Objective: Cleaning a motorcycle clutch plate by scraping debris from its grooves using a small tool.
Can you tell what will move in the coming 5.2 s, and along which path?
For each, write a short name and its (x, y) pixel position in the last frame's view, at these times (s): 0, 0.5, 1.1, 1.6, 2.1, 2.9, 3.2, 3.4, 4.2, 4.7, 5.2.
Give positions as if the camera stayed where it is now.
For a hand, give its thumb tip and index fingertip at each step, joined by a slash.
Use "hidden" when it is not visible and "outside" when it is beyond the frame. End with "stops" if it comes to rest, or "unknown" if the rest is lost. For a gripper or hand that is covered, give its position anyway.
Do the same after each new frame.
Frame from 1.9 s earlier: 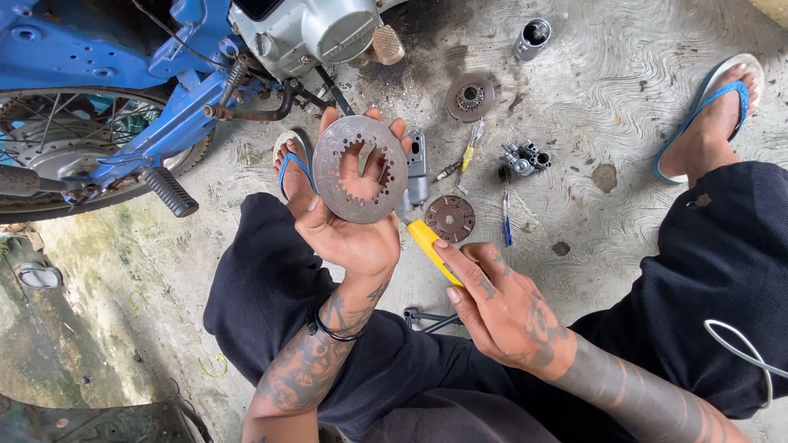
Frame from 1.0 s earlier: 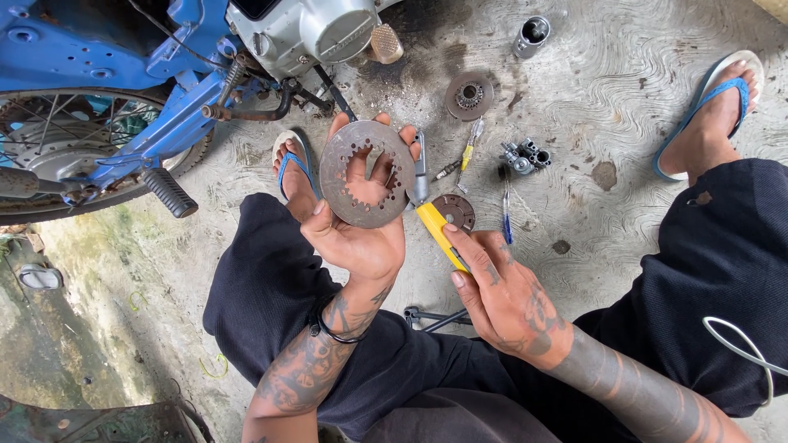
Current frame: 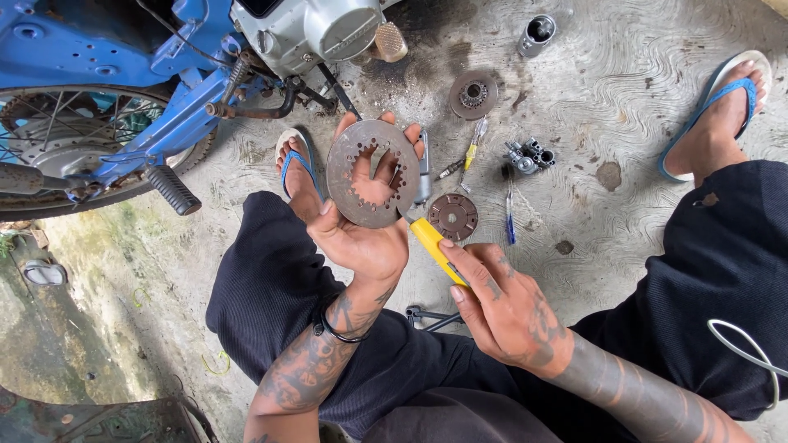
toothed metal clutch plate ring: (373, 174) (381, 177) (357, 169) (324, 176) (335, 194) (355, 169) (372, 169) (388, 175) (406, 184) (398, 181) (411, 177)
yellow-handled knife: (437, 249) (461, 217) (543, 147) (570, 194) (566, 205) stops
toothbrush with clear and blue handle: (508, 206) (508, 206) (508, 206) (508, 206) (508, 206) (490, 188) (466, 275) (444, 311) outside hidden hidden
left hand: (337, 200)/(350, 118) (341, 205)/(360, 119) (316, 198)/(332, 112) (278, 183)/(317, 120) (293, 187)/(342, 156) (306, 154)/(349, 137) (325, 152)/(368, 140) (341, 153)/(389, 142) (356, 169)/(408, 134) (346, 165)/(394, 125) (362, 159)/(413, 119)
right hand: (458, 291)/(448, 241) (474, 259)/(472, 210) (544, 176)/(552, 132) (572, 202)/(585, 173) (520, 194)/(536, 191) (500, 199)/(506, 190) (492, 199)/(492, 181) (501, 150)/(497, 155) (457, 189)/(490, 185) (465, 169)/(517, 148) (469, 170)/(518, 147)

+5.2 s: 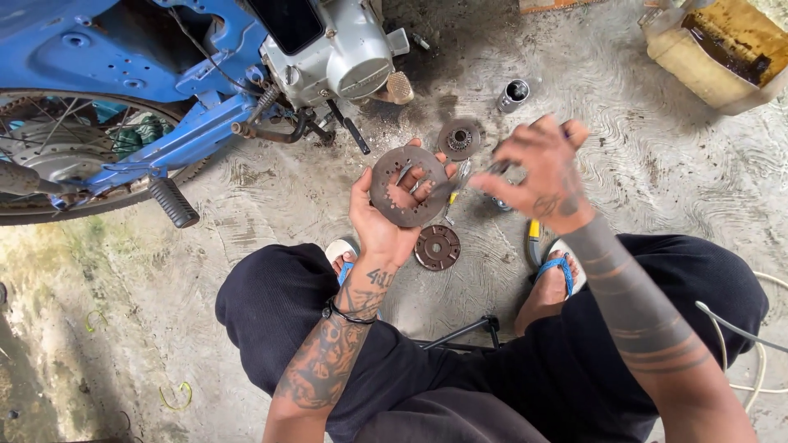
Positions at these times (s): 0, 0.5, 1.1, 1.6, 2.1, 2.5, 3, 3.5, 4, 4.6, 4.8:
toothed metal clutch plate ring: (409, 186) (409, 188) (414, 193) (413, 194) (411, 192) (413, 191) (415, 193) (444, 211) (420, 193) (431, 198) (436, 203)
toothbrush with clear and blue handle: (492, 171) (461, 203) (504, 166) (489, 194) (492, 195) (492, 188) (511, 165) (498, 165) (473, 200) (505, 170) (501, 165)
left hand: (368, 166)/(413, 138) (366, 165)/(415, 141) (371, 172)/(417, 147) (371, 172)/(420, 148) (368, 168)/(418, 142) (372, 166)/(422, 140) (374, 169)/(418, 149) (406, 181)/(444, 178) (383, 166)/(421, 170) (392, 177)/(429, 168) (396, 177)/(435, 173)
right hand: (461, 179)/(499, 167) (431, 220)/(466, 206) (470, 175)/(507, 167) (457, 208)/(490, 194) (457, 209)/(490, 195) (456, 199)/(492, 186) (472, 171)/(512, 166) (461, 167)/(498, 167) (442, 213)/(474, 199) (473, 176)/(508, 169) (472, 170)/(508, 164)

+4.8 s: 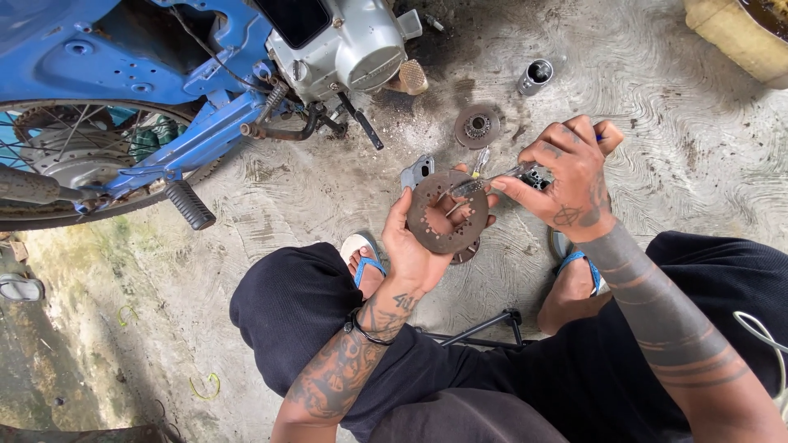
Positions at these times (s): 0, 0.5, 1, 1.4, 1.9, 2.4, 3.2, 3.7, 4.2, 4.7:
toothed metal clutch plate ring: (447, 212) (451, 213) (437, 202) (437, 201) (441, 206) (445, 210) (439, 203) (412, 185) (385, 162) (398, 176)
toothbrush with clear and blue handle: (517, 170) (492, 190) (504, 204) (528, 166) (486, 167) (482, 173) (489, 177) (514, 168) (479, 192) (456, 180)
left hand: (405, 185)/(446, 180) (414, 187)/(455, 175) (393, 176)/(447, 157) (393, 180)/(439, 157) (404, 179)/(439, 175) (404, 180)/(441, 181) (403, 180)/(442, 158) (369, 167)/(412, 138) (340, 159)/(375, 115) (363, 173)/(382, 127)
right hand: (485, 176)/(524, 168) (461, 198)/(496, 187) (469, 215)/(509, 201) (489, 173)/(532, 167) (450, 174)/(488, 169) (441, 178)/(481, 170) (451, 179)/(492, 177) (482, 167)/(520, 172) (482, 186)/(467, 200) (467, 198)/(454, 158)

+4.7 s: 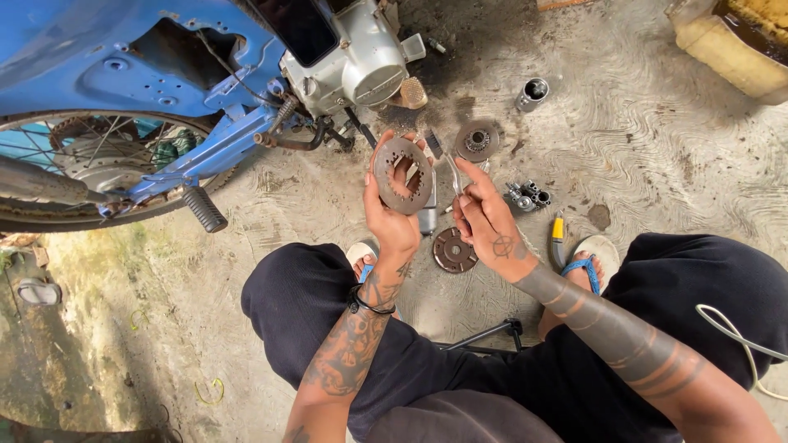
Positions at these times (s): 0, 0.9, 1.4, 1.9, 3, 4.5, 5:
toothed metal clutch plate ring: (403, 175) (412, 172) (411, 178) (397, 173) (429, 175) (448, 198) (448, 202)
toothbrush with clear and blue handle: (457, 181) (437, 206) (432, 207) (455, 201) (505, 176) (500, 169) (498, 173)
left hand: (370, 171)/(389, 130) (379, 161)/(403, 132) (370, 164)/(408, 137) (349, 163)/(393, 133) (433, 197)/(451, 146) (423, 166)/(455, 158) (417, 172)/(440, 179)
right hand: (467, 197)/(455, 161) (450, 224)/(434, 184) (449, 221)/(430, 183) (470, 219)/(449, 181) (518, 173)/(495, 169) (455, 175)/(457, 177) (448, 179)/(454, 182)

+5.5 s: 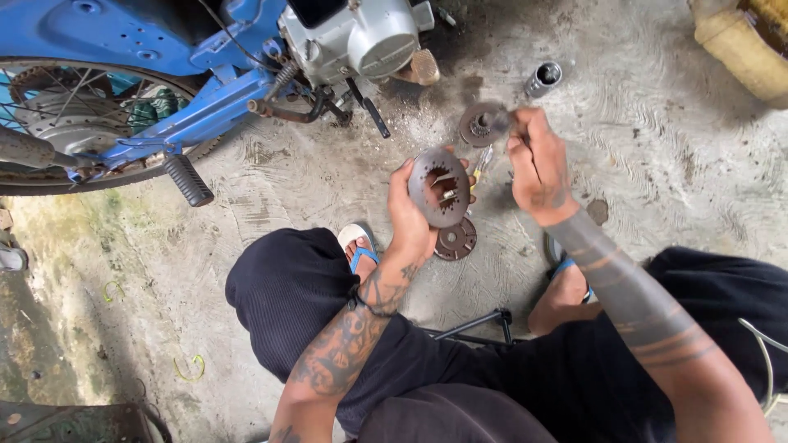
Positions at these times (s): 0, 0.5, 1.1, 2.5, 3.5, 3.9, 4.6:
toothed metal clutch plate ring: (438, 187) (413, 254) (401, 251) (474, 197) (474, 191) (463, 187) (474, 195)
toothbrush with clear and blue handle: (521, 138) (389, 37) (416, 100) (524, 193) (532, 216) (564, 198) (559, 194)
left hand: (409, 158)/(450, 148) (384, 235)/(423, 216) (369, 235)/(408, 213) (445, 167)/(473, 170) (441, 153)/(480, 166) (427, 157)/(459, 168) (439, 163)/(466, 173)
right hand: (517, 131)/(506, 126) (360, 52)/outside (386, 102)/(378, 63) (507, 186)/(502, 179) (507, 212)/(503, 205) (530, 196)/(527, 188) (527, 184)/(524, 178)

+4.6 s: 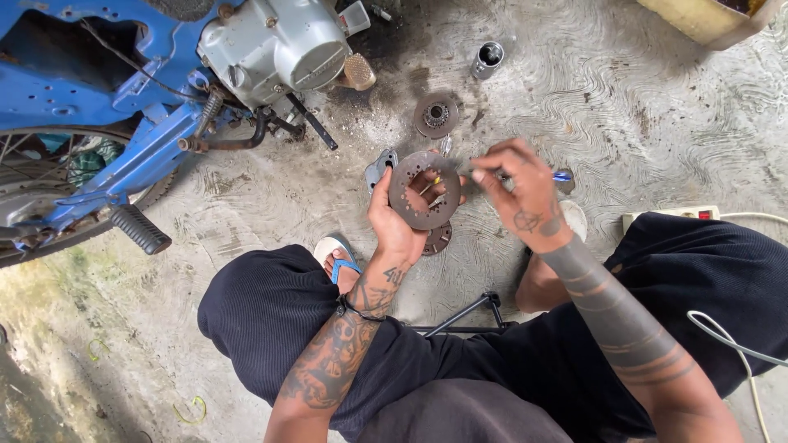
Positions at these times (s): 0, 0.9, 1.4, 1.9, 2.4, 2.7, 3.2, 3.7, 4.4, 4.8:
toothed metal clutch plate ring: (425, 190) (436, 195) (440, 203) (435, 201) (447, 209) (450, 212) (449, 215) (446, 216) (440, 211) (440, 210)
toothbrush with clear and blue handle: (507, 174) (487, 190) (478, 194) (513, 167) (496, 194) (503, 183) (495, 187) (513, 172) (496, 193) (495, 197)
left hand: (384, 164)/(412, 169) (405, 169)/(435, 170) (405, 177)/(430, 181) (407, 172)/(443, 170) (422, 181)/(450, 180) (419, 179)/(456, 181) (420, 187)/(459, 184) (416, 184)/(460, 187) (411, 186)/(449, 175) (413, 190)/(441, 170)
right hand: (475, 169)/(471, 163) (454, 188)/(449, 181) (449, 200)/(447, 193) (493, 164)/(494, 155) (467, 182)/(470, 183) (465, 177)/(471, 186) (449, 197)/(463, 194) (460, 182)/(479, 177) (456, 187)/(470, 195) (449, 185)/(468, 194)

